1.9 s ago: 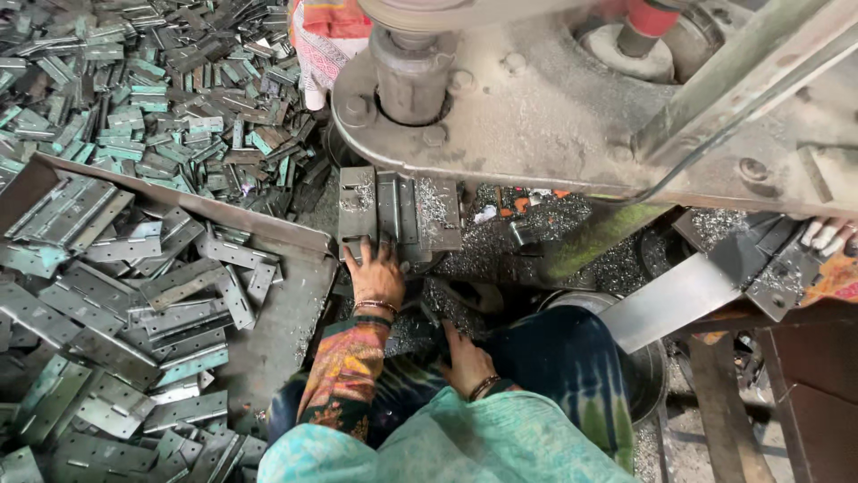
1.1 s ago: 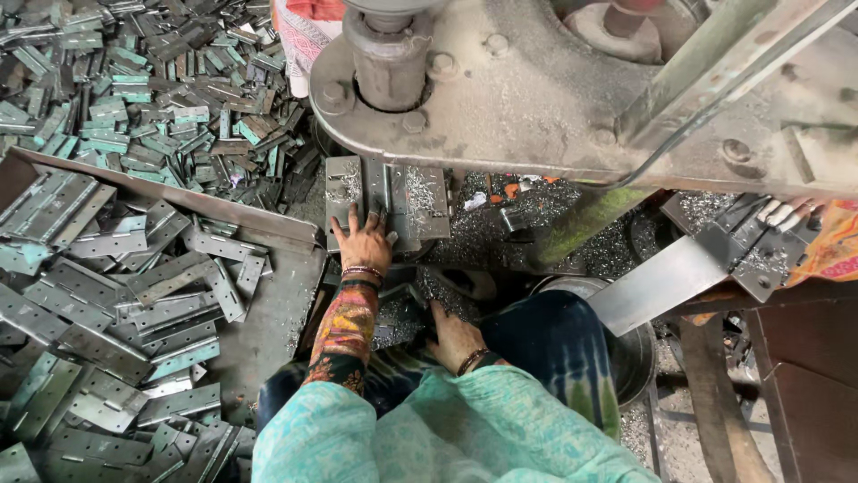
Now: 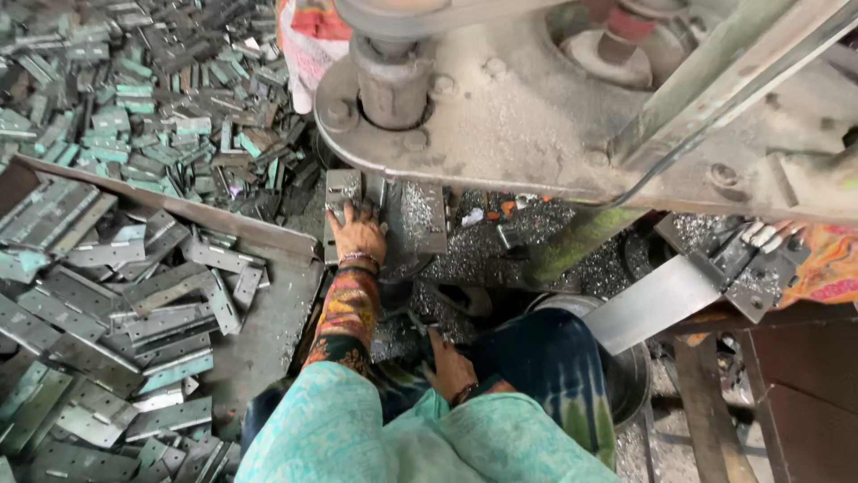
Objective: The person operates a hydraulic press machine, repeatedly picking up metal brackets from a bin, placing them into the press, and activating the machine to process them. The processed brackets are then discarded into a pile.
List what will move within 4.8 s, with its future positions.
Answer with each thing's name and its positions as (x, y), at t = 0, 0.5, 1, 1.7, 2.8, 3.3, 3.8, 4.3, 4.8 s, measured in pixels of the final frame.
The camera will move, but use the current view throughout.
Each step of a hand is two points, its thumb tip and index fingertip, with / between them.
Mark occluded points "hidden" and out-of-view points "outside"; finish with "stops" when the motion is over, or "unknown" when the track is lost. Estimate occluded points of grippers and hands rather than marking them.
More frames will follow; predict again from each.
steel hinge with holes: (383, 199) (377, 244) (370, 256) (385, 247) (380, 213) (384, 206) (386, 199) (381, 177) (386, 182)
left hand: (379, 222)/(370, 211) (375, 290)/(372, 277) (362, 272)/(360, 256) (368, 266)/(353, 238) (382, 247)/(376, 237) (379, 238)/(378, 227) (384, 241)/(380, 227) (387, 225)/(374, 206) (269, 339)/(258, 321)
right hand: (424, 362)/(433, 322) (422, 364)/(428, 318) (415, 350)/(424, 308) (409, 279)/(408, 263) (427, 362)/(433, 313) (427, 362)/(433, 315) (428, 355)/(434, 307) (427, 355)/(438, 317) (433, 351)/(437, 306)

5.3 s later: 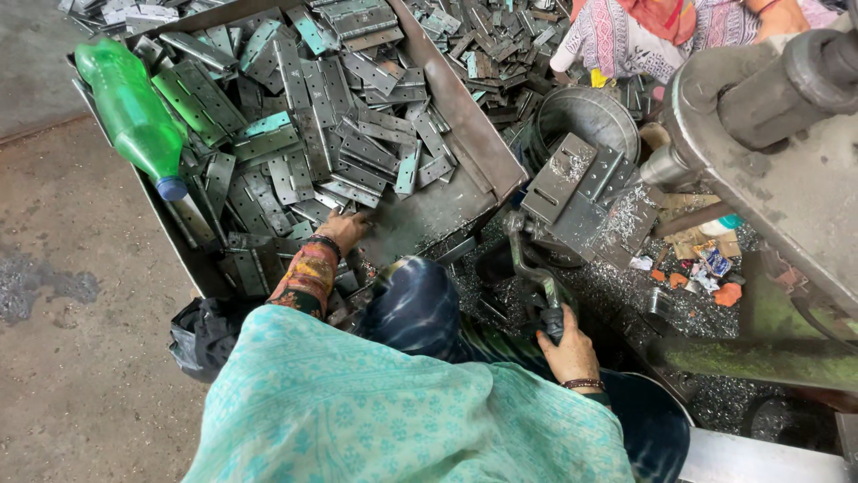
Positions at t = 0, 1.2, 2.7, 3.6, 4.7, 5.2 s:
steel hinge with holes: (343, 211) (434, 211) (578, 198) (582, 191) (570, 200) (569, 195)
bent metal press lever with dark grip: (550, 288) (549, 288) (536, 291) (547, 288) (543, 288) (532, 290)
left hand: (355, 230)/(364, 222) (421, 225)/(436, 214) (542, 236)/(569, 219) (562, 223)/(553, 214) (547, 244)/(539, 236) (547, 226)/(537, 224)
right hand: (539, 332)/(565, 301) (532, 330)/(563, 300) (513, 335)/(548, 307) (527, 324)/(563, 296) (526, 327)/(557, 297) (511, 337)/(546, 307)

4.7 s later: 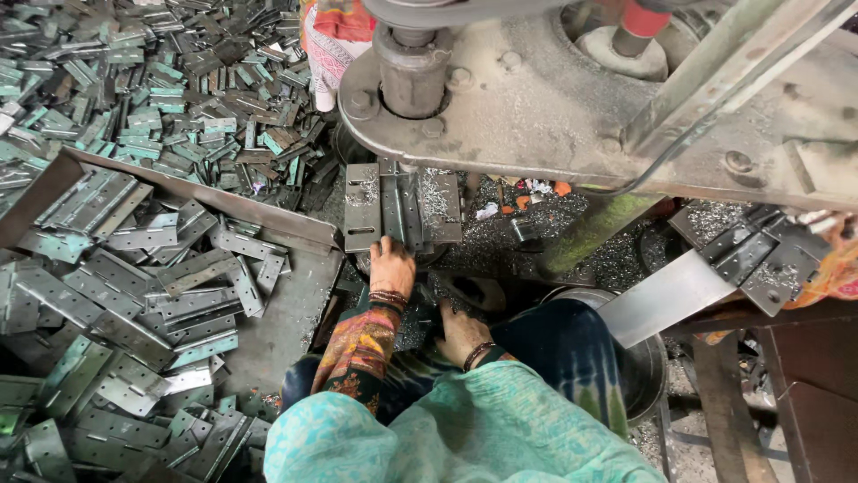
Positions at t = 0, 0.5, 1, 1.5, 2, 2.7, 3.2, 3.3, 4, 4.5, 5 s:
steel hinge with holes: (399, 211) (396, 207) (399, 204) (405, 184) (391, 189) (395, 216) (392, 240) (380, 244) (409, 225) (400, 211) (401, 200)
left hand: (409, 258)/(401, 255) (398, 244)/(391, 247) (403, 250)/(395, 235) (397, 232)/(394, 220) (387, 218)/(384, 203) (398, 260)/(387, 252) (388, 261)/(383, 241) (378, 252)/(371, 240) (398, 256)/(391, 224) (392, 249)/(395, 232) (397, 239)/(392, 231)
right hand: (439, 342)/(445, 296) (436, 357)/(445, 309) (438, 344)/(445, 300) (439, 349)/(449, 307) (429, 350)/(440, 311) (437, 339)/(443, 295) (430, 331)/(442, 294) (432, 305)/(445, 270) (426, 267)/(418, 244) (440, 343)/(445, 298) (436, 336)/(445, 292)

